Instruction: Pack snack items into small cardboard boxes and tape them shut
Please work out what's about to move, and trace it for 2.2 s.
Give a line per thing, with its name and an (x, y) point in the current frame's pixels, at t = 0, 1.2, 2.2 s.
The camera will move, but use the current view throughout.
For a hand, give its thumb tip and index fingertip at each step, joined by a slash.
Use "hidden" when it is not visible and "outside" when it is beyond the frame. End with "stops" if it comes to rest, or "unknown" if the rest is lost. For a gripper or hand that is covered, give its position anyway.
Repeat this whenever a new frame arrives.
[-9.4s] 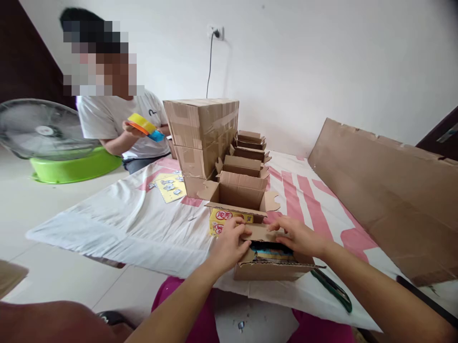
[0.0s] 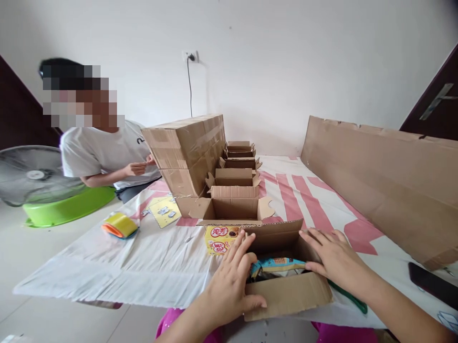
small brown cardboard box with tabbed flaps: (283, 273) (276, 291) (213, 267)
colorful snack packet: (278, 267) (283, 255) (305, 278)
left hand: (267, 307)/(257, 267) (231, 305)/(225, 304) (282, 327)/(276, 280)
right hand: (304, 260)/(299, 232) (314, 245)/(308, 245) (326, 288)/(334, 267)

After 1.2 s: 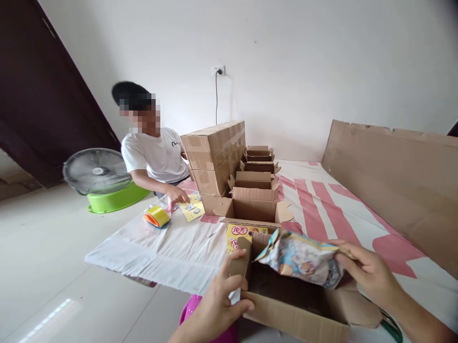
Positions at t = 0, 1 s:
small brown cardboard box with tabbed flaps: (293, 293) (233, 261)
colorful snack packet: (302, 258) (325, 287)
left hand: (251, 298)/(245, 296) (299, 333)/(294, 285)
right hand: (336, 252)/(329, 251) (348, 302)/(358, 281)

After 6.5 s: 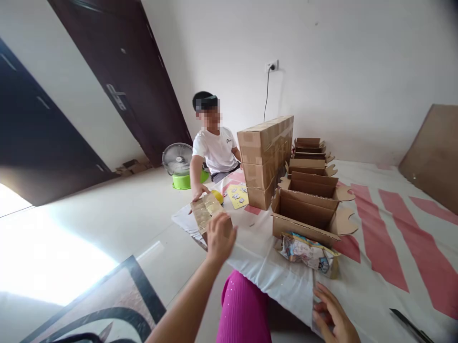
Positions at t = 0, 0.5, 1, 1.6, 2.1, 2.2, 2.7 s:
small cardboard box covered in shiny tape: (209, 215) (215, 231) (305, 296) (349, 308) (344, 308) (338, 305) (343, 306)
green utility knife: (414, 329) (414, 329) (414, 329) outside (355, 278) (322, 271) (347, 287)
left hand: (232, 225)/(229, 217) (205, 211)/(200, 205) (263, 270)/(260, 261) (298, 311)/(302, 285) stops
right hand: (317, 310)/(313, 292) (316, 312)/(311, 293) outside/(351, 299) outside (400, 317)/(380, 287) (375, 309)/(342, 285) (432, 338)/(362, 303)

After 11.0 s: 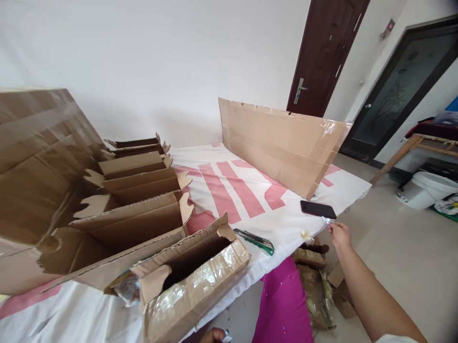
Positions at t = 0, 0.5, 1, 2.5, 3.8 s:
small blue and white stickers: (327, 221) (248, 321) (227, 340) hidden hidden
small blue and white paper pieces: hidden (227, 319) outside outside hidden
right hand: (330, 214)/(327, 217) (253, 312)/(256, 302) (229, 341)/(226, 335) unknown

